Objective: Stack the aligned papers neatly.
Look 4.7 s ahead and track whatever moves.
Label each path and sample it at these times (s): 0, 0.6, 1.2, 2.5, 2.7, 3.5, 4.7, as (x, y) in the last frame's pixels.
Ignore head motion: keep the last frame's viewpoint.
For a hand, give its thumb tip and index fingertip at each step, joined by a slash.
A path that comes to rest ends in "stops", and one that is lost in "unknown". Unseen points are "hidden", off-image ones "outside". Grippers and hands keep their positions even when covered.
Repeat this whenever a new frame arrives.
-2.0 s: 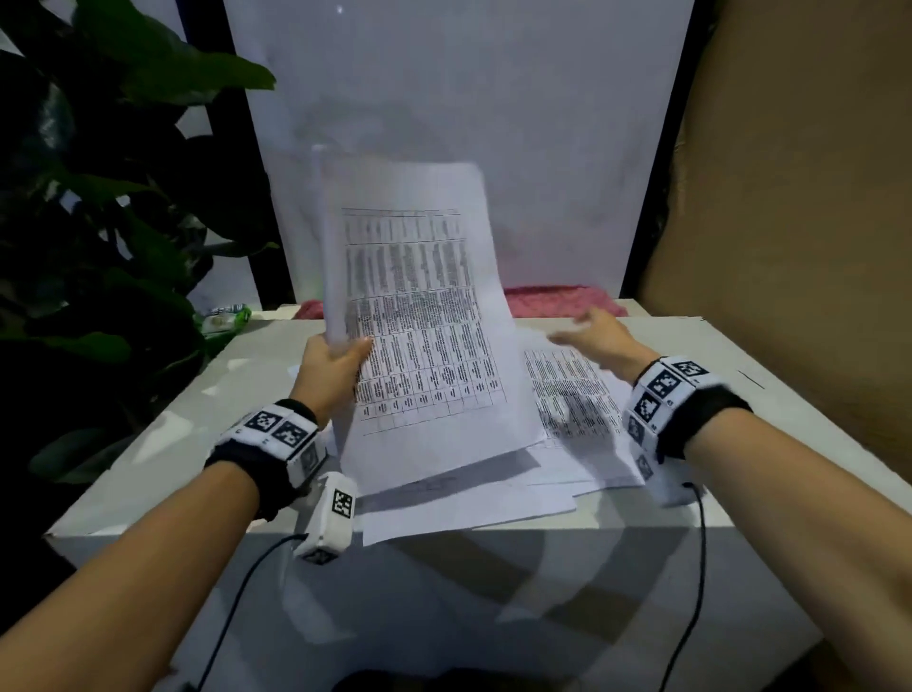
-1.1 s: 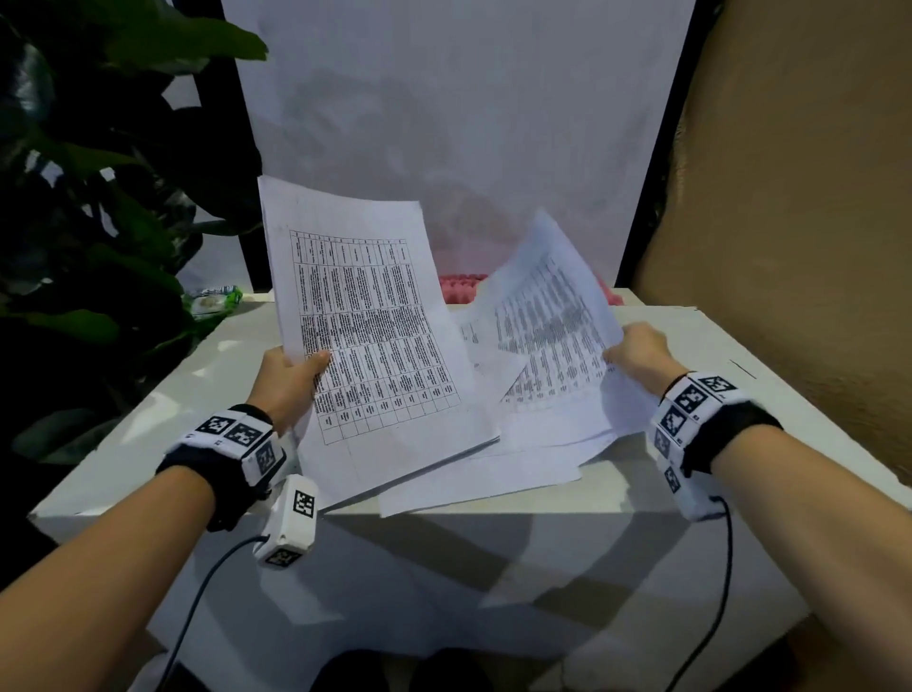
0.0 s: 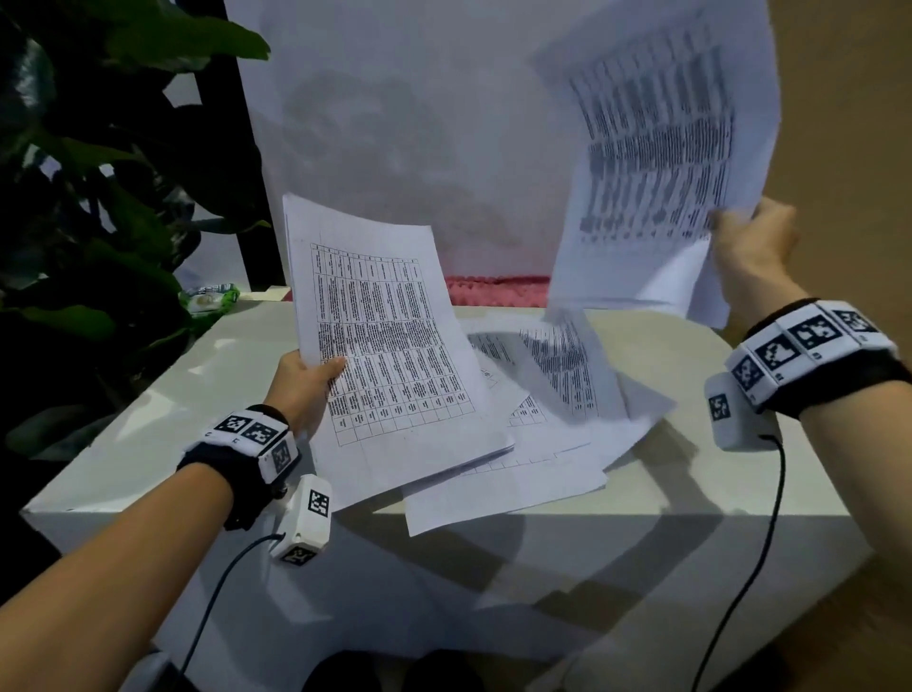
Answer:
stack of printed papers: (385, 350) (427, 339) (445, 289) (541, 343) (538, 338) (536, 341) (552, 338)
small bunch of printed sheets: (658, 154) (455, 264) hidden hidden hidden hidden hidden
loose pile of printed sheets: (534, 421) (534, 421) (534, 421) (534, 421) (534, 421) (447, 380) (403, 347)
left hand: (342, 357)/(346, 349) (357, 285)/(382, 300) (405, 277)/(386, 267) (361, 407)/(326, 406) (365, 413)/(336, 411) (433, 382)/(405, 388) (337, 355)/(311, 356)
right hand: (719, 214)/(716, 206) (503, 333)/(503, 319) (484, 277)/(502, 283) (581, 342)/(588, 342) (577, 339)/(583, 340) (576, 342)/(580, 342) (604, 342)/(599, 334)

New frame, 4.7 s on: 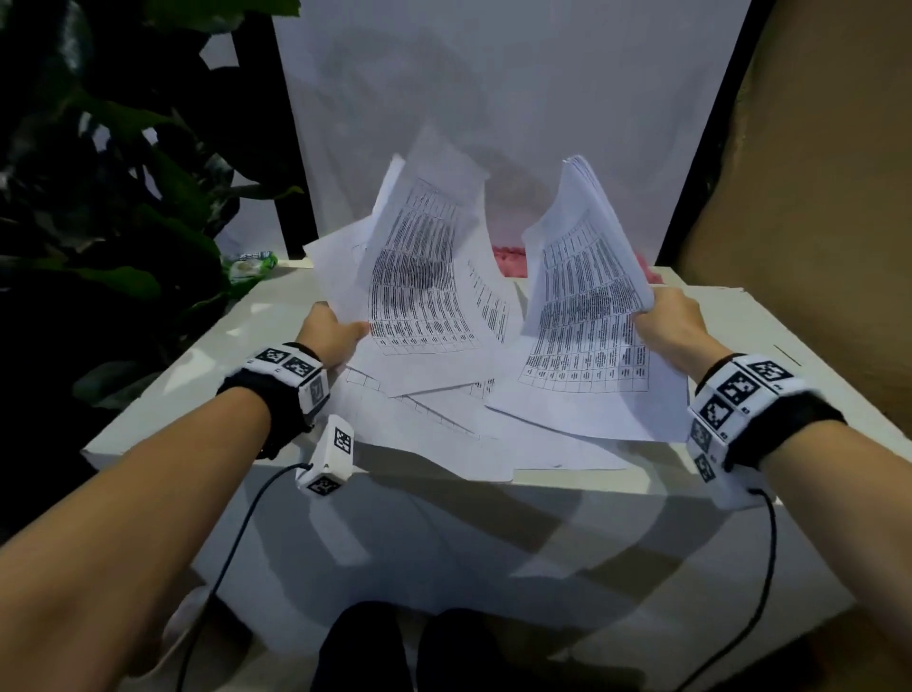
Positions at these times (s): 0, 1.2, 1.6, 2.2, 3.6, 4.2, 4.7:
stack of printed papers: (584, 311) (633, 184) (592, 166) (579, 234) (480, 259) (519, 253) (483, 243)
loose pile of printed sheets: (428, 314) (430, 377) (435, 363) (390, 268) hidden hidden hidden
left hand: (365, 321)/(340, 321) (340, 384)/(334, 377) (363, 370)/(326, 377) (303, 284)/(298, 282) (330, 292)/(323, 295) (410, 315)/(412, 313) (396, 311)/(366, 311)
right hand: (640, 316)/(635, 308) (706, 225)/(695, 202) (655, 217)/(651, 186) (650, 261)/(635, 242) (626, 268)/(621, 271) unknown

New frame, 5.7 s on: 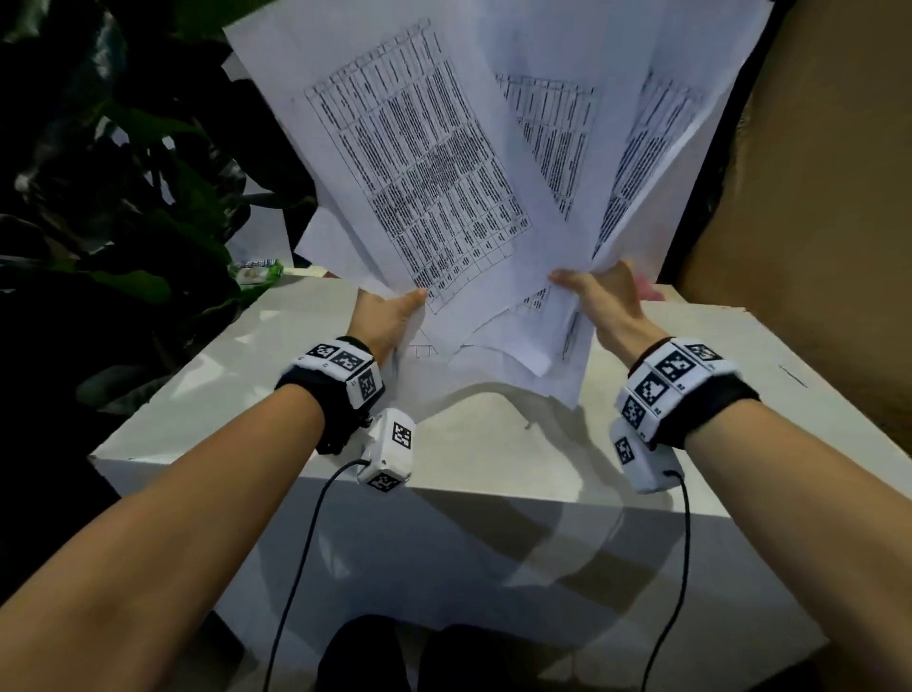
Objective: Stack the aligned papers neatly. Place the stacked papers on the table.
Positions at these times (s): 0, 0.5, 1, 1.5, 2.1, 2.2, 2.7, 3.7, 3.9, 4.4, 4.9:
stack of printed papers: (492, 193) (491, 199) (471, 230) (478, 236) (465, 251) (466, 252) (470, 256) (470, 274) (471, 236) (469, 252) (465, 256)
left hand: (429, 292)/(427, 299) (427, 295)/(413, 280) (413, 301)/(385, 290) (419, 293)/(389, 267) (417, 276)/(377, 280) (420, 270)/(378, 279) (415, 247)/(399, 247) (385, 224)/(342, 214) (380, 199)/(357, 185) (412, 226)/(394, 225) (305, 144)/(333, 163)
right hand: (550, 273)/(561, 269) (537, 292)/(545, 262) (546, 288)/(565, 271) (544, 270)/(556, 274) (535, 284)/(552, 280) (526, 284)/(547, 283) (545, 254)/(564, 275) (550, 282)/(561, 305) (543, 247)/(557, 249) (536, 242)/(581, 258) (546, 247)/(579, 257)

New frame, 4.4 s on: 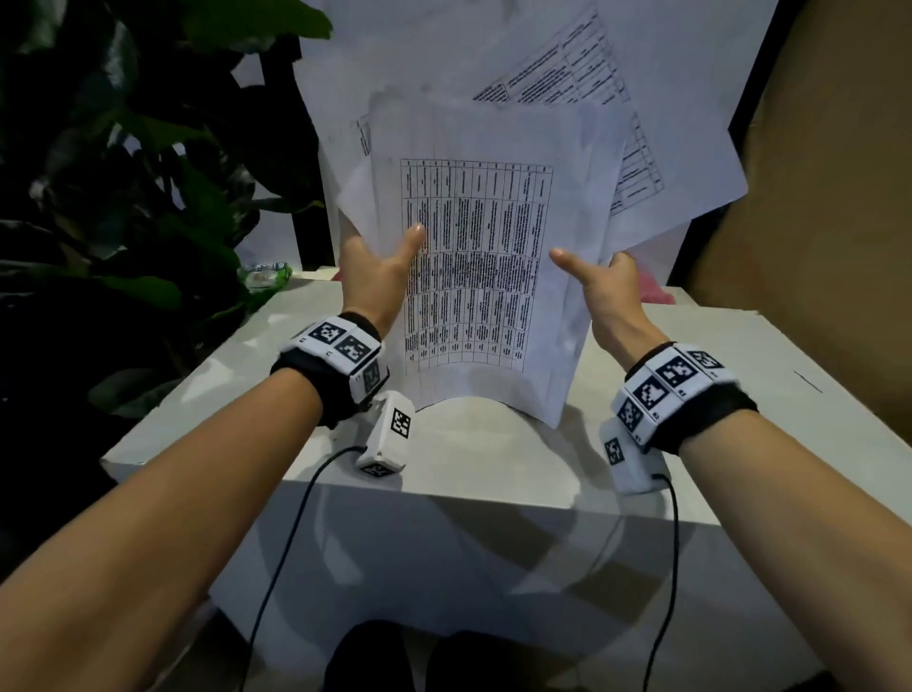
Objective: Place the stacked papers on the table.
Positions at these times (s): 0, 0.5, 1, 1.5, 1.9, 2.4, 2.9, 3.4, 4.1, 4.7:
left hand: (420, 232)/(402, 231) (314, 151)/(341, 169) (382, 202)/(405, 188) (419, 166)/(419, 178) (431, 233)/(421, 217) (444, 277)/(411, 253) (451, 233)/(407, 235) (460, 211)/(430, 209) (434, 213)/(394, 213) (448, 195)/(387, 195)
right hand: (545, 247)/(591, 263) (556, 252)/(589, 262) (558, 250)/(598, 262) (540, 240)/(570, 258) (556, 172)/(563, 190) (529, 215)/(562, 221) (530, 257)/(558, 252) (533, 249)/(554, 265) (522, 236)/(564, 235) (541, 184)/(567, 206)

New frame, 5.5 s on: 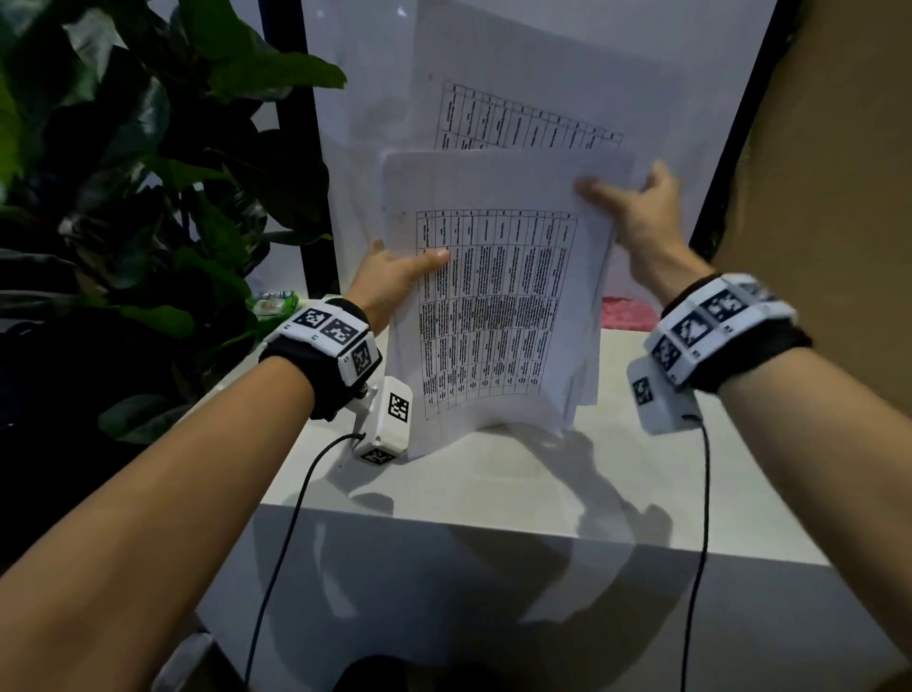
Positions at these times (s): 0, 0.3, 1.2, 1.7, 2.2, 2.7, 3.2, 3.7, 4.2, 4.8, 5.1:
stack of printed papers: (493, 300) (495, 302) (500, 308) (499, 306) (503, 312) (500, 291) (493, 301) (494, 302) (491, 301) (483, 256) (493, 303)
left hand: (448, 251)/(423, 252) (464, 244)/(427, 234) (480, 238)/(438, 229) (470, 229)/(427, 231) (463, 232)/(426, 231) (456, 202)/(444, 204) (466, 191)/(416, 202) (417, 121)/(418, 163) (447, 171)/(435, 179) (442, 254)/(440, 258) (433, 264)/(435, 250)
right hand: (563, 184)/(596, 173) (545, 98)/(614, 1) (439, 144)/(447, 121) (476, 199)/(481, 139) (559, 281)/(569, 280) (537, 232)/(544, 221) (548, 219)/(556, 220) (598, 123)/(608, 180) (567, 148)/(576, 181) (525, 276)/(522, 282) (540, 268)/(546, 277)

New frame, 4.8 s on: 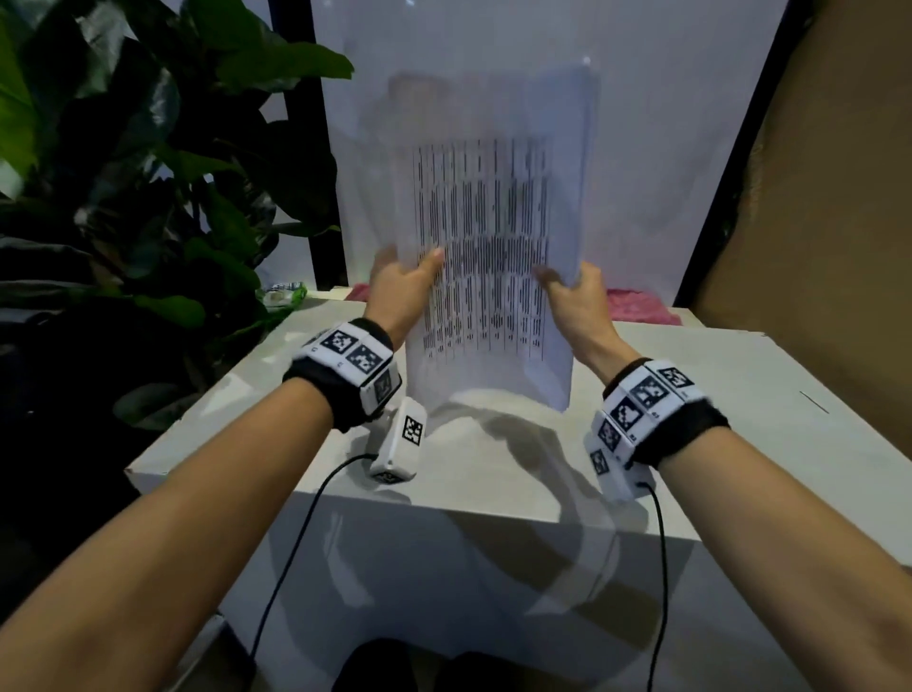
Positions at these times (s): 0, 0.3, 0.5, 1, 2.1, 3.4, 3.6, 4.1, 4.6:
stack of printed papers: (487, 245) (497, 293) (493, 294) (500, 287) (551, 275) (514, 343) (513, 351) (520, 266) (484, 263)
left hand: (446, 243)/(444, 247) (437, 253)/(439, 240) (463, 280)/(455, 276) (458, 243)/(421, 244) (404, 303)/(404, 295) (415, 319)/(419, 315) (420, 323)/(421, 315) (399, 262)/(347, 183) (426, 242)/(435, 230)
right hand: (529, 266)/(527, 272) (544, 258)/(550, 267) (530, 290)/(544, 292) (539, 256)/(550, 255) (652, 210)/(653, 198) (599, 333)/(612, 319) (592, 347)/(600, 332) (596, 218)/(618, 213) (524, 149)/(557, 126)

